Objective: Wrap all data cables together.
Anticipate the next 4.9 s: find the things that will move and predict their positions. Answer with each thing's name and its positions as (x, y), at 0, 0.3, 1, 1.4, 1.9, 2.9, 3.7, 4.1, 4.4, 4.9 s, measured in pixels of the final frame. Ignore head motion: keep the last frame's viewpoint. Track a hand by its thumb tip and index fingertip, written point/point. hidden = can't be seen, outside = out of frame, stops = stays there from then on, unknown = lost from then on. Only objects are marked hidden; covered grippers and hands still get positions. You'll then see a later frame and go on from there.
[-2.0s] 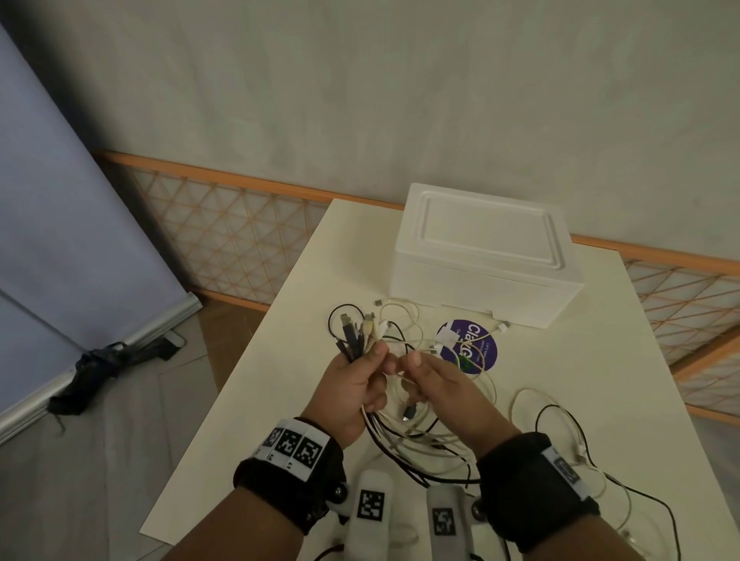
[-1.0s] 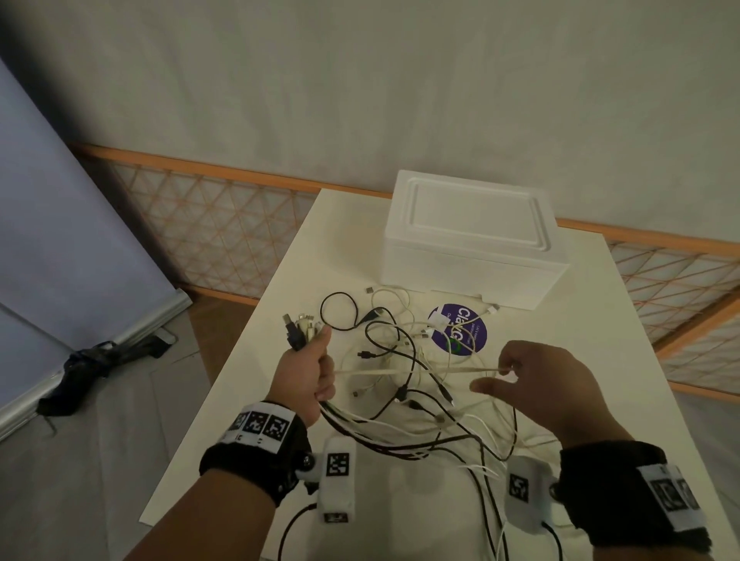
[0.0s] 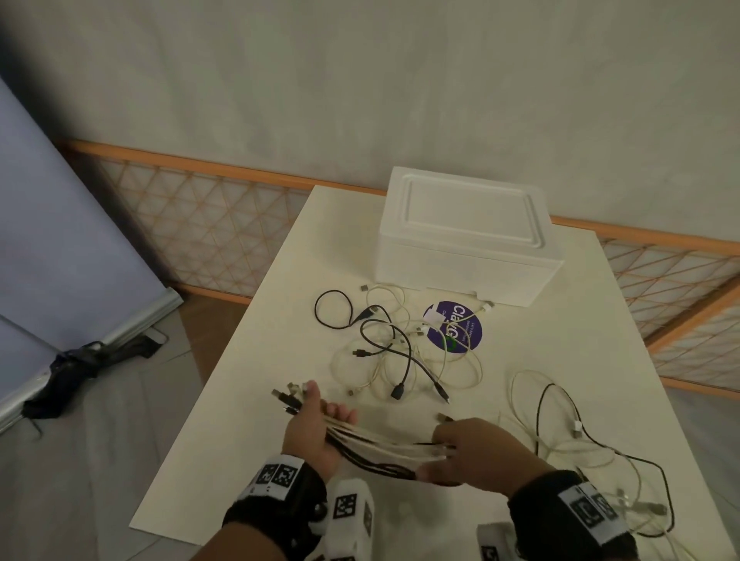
bundle of black and white data cables: (361, 449) (355, 446) (381, 399) (351, 387) (361, 403) (367, 409) (330, 438) (364, 422) (346, 449) (349, 412)
thick black data cable: (401, 353) (401, 353) (399, 310) (425, 367) (429, 376) hidden hidden hidden hidden hidden
white data cable: hidden hidden hidden hidden hidden hidden (368, 363) (368, 363) (355, 368) (366, 307)
left hand: (315, 380)/(325, 405) (337, 373)/(326, 393) (372, 324)/(386, 328) (317, 316)/(327, 313) (343, 324)/(349, 310) (371, 322)/(367, 340) (281, 367)/(281, 392) (341, 353)/(336, 384) (321, 381)/(317, 414) (334, 344)/(331, 355)
right hand: (412, 476)/(439, 458) (430, 392)/(435, 371) (422, 319)/(419, 319) (520, 403)/(521, 405) (507, 359)/(513, 354) (378, 345)/(370, 320) (481, 433)/(491, 421) (382, 463)/(375, 415) (374, 384)/(360, 380) (384, 323)/(380, 329)

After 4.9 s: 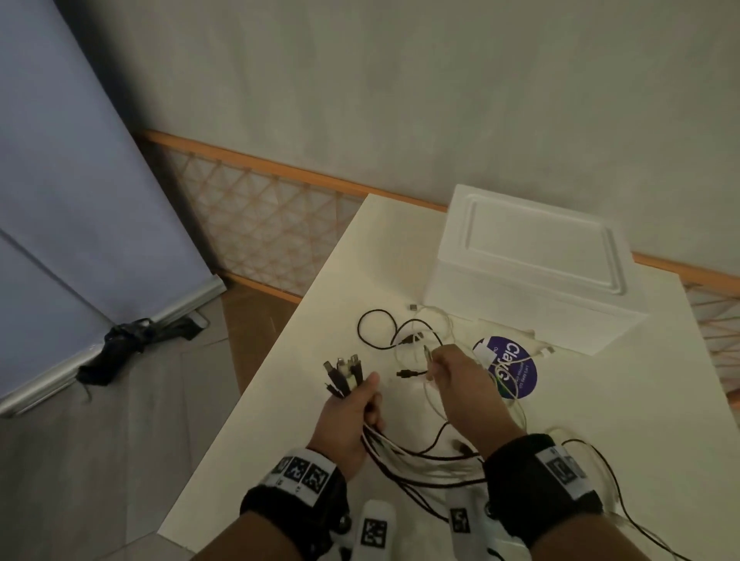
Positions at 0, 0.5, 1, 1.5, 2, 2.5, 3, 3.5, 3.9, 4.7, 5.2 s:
bundle of black and white data cables: (387, 457) (427, 461) (405, 463) (388, 460) (362, 485) (408, 501) (424, 516) (437, 497) (422, 503) (455, 463) (453, 461)
white data cable: (430, 364) (455, 382) (460, 426) (471, 434) (500, 475) hidden hidden hidden hidden hidden hidden
white data cable: hidden hidden hidden hidden hidden (501, 403) (501, 403) (501, 403) (501, 403) (490, 422) (524, 401)
left hand: (378, 377)/(375, 390) (442, 391)/(445, 381) (384, 370)/(397, 382) (347, 362)/(355, 381) (326, 384)/(306, 409) (393, 390)/(385, 451) (393, 393)/(383, 444) (394, 399)/(392, 439) (405, 426)/(415, 439) (434, 367)/(447, 371) (450, 373)/(454, 376)
right hand: (434, 362)/(429, 368) (439, 369)/(441, 379) (516, 364)/(529, 325) (508, 384)/(499, 380) (565, 423)/(590, 425) (418, 526)/(436, 462) outside/(532, 457) (501, 544)/(514, 513) (453, 462)/(445, 436) (552, 450)/(614, 473) (459, 398)/(444, 372)

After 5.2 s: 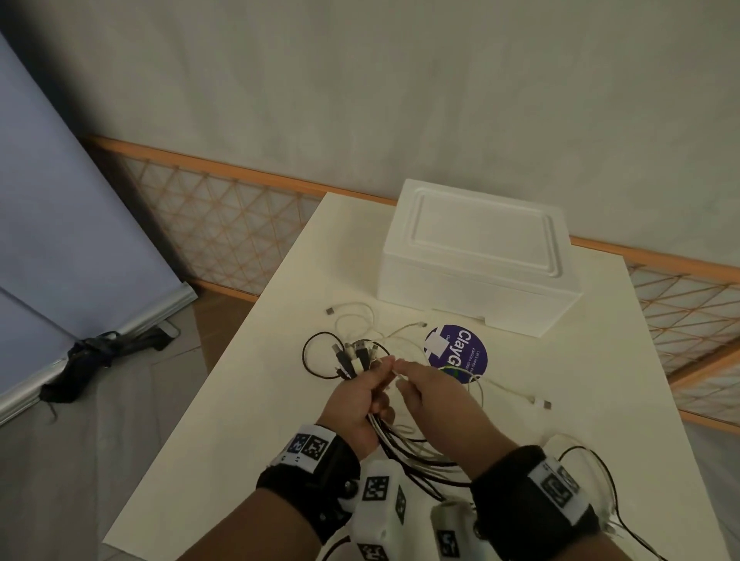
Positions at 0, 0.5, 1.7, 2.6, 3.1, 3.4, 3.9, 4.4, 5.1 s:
bundle of black and white data cables: (393, 445) (398, 443) (384, 458) (381, 457) (332, 467) (339, 471) (373, 459) (347, 468) (356, 462)
white data cable: (468, 384) (460, 405) (452, 413) (440, 374) (439, 374) (435, 383) (414, 356) (427, 279) (541, 393)
left hand: (390, 361)/(395, 364) (369, 348)/(376, 353) (369, 369)/(362, 379) (381, 362)/(383, 367) (315, 368)/(308, 382) (325, 366)/(320, 374) (403, 365)/(401, 382) (337, 358)/(345, 368) (345, 375)/(338, 365)
right hand: (396, 383)/(384, 360) (518, 426)/(533, 436) (522, 384)/(509, 395) (480, 370)/(467, 367) (508, 375)/(516, 385) (467, 367)/(470, 371) (412, 378)/(418, 356) (457, 342)/(456, 358) (617, 427)/(633, 417)

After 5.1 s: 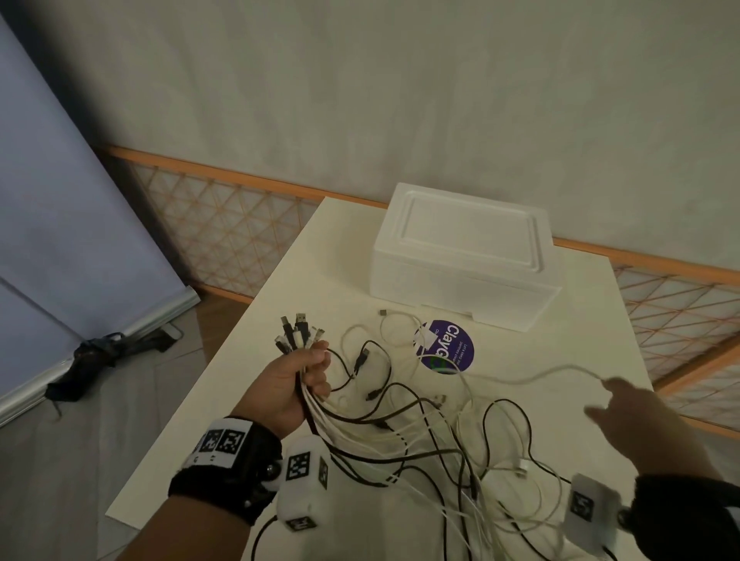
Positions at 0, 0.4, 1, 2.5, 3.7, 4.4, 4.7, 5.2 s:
bundle of black and white data cables: (341, 434) (340, 443) (350, 445) (345, 412) (347, 413) (346, 412) (353, 414) (343, 408)
white data cable: (400, 327) (400, 327) (400, 327) (370, 330) (366, 336) (359, 348) (374, 362) (356, 360)
left hand: (332, 354)/(327, 347) (343, 371)/(344, 362) (306, 355)/(301, 386) (327, 329)/(343, 331) (333, 332)/(342, 336) (346, 329)/(352, 329) (346, 330)/(358, 322) (343, 327)/(345, 334)
right hand: (589, 409)/(606, 400) (353, 439)/(363, 363) (430, 455)/(432, 450) (424, 354)/(415, 357) (426, 434)/(426, 443) (402, 436)/(408, 445) (465, 433)/(459, 435) (376, 391)/(368, 393)

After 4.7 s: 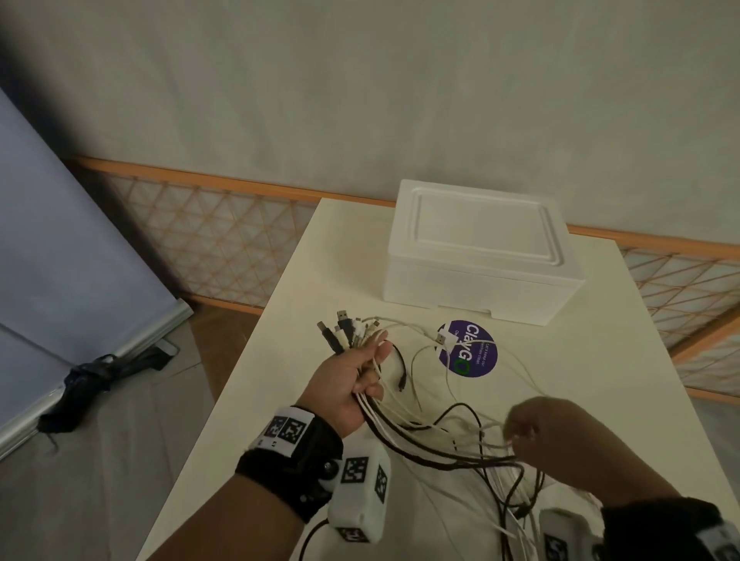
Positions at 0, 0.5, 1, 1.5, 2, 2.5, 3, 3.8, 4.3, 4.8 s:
bundle of black and white data cables: (393, 437) (384, 433) (395, 442) (324, 446) (321, 456) (310, 460) (347, 420) (330, 422) (331, 412) (336, 342)
thin black data cable: (400, 364) (400, 364) (400, 364) (400, 364) (400, 364) (341, 362) (312, 366) (348, 398) (340, 366) hidden
white data cable: (422, 387) (406, 389) (418, 397) (482, 409) hidden hidden hidden hidden hidden hidden
left hand: (375, 347)/(387, 337) (372, 345)/(376, 353) (399, 342)/(394, 356) (271, 366)/(262, 398) (287, 367)/(279, 401) (286, 372)/(283, 394) (310, 339)/(328, 340) (266, 330)/(264, 359) (297, 305)/(296, 334) (250, 225)/(255, 271)
right hand: (518, 450)/(513, 453) (420, 414)/(411, 416) (442, 416)/(433, 415) (579, 392)/(576, 390) (456, 398)/(443, 360) (371, 347)/(361, 346) (373, 386)/(358, 383) (442, 393)/(467, 402) (404, 407)/(396, 342) (441, 380)/(433, 357)

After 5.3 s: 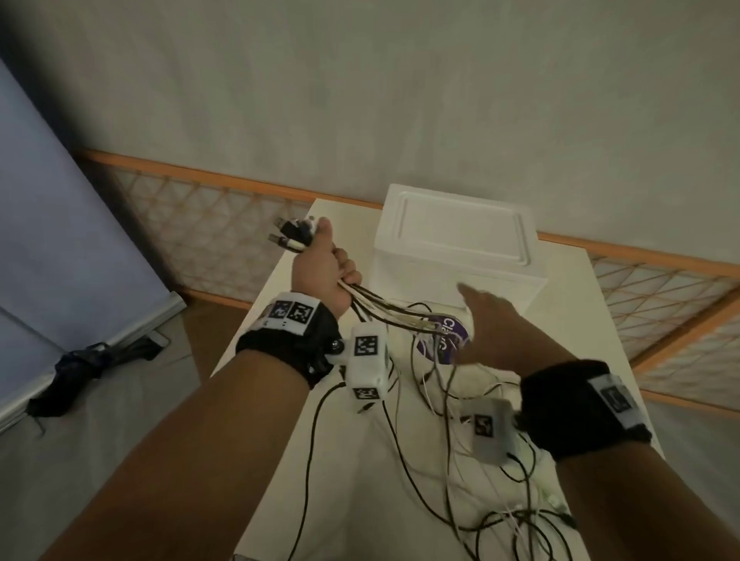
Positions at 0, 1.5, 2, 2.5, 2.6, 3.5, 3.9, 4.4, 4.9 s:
bundle of black and white data cables: (379, 308) (359, 378) (361, 393) (361, 389) (359, 387) (371, 388) (375, 382) (372, 370) (368, 370)
left hand: (330, 220)/(333, 250) (379, 321)/(375, 325) (370, 334)/(381, 339) (371, 329)/(381, 332) (366, 325)/(377, 338) (385, 332)/(392, 339) (388, 322)/(393, 312) (387, 314)/(384, 316) (383, 310)/(377, 317)
right hand: (449, 363)/(458, 287) (332, 273)/(321, 240) (330, 311)/(334, 315) (329, 304)/(337, 310) (323, 310)/(332, 316) (343, 308)/(330, 297) (335, 299)/(329, 276) (366, 291)/(364, 296) (352, 294)/(350, 294)

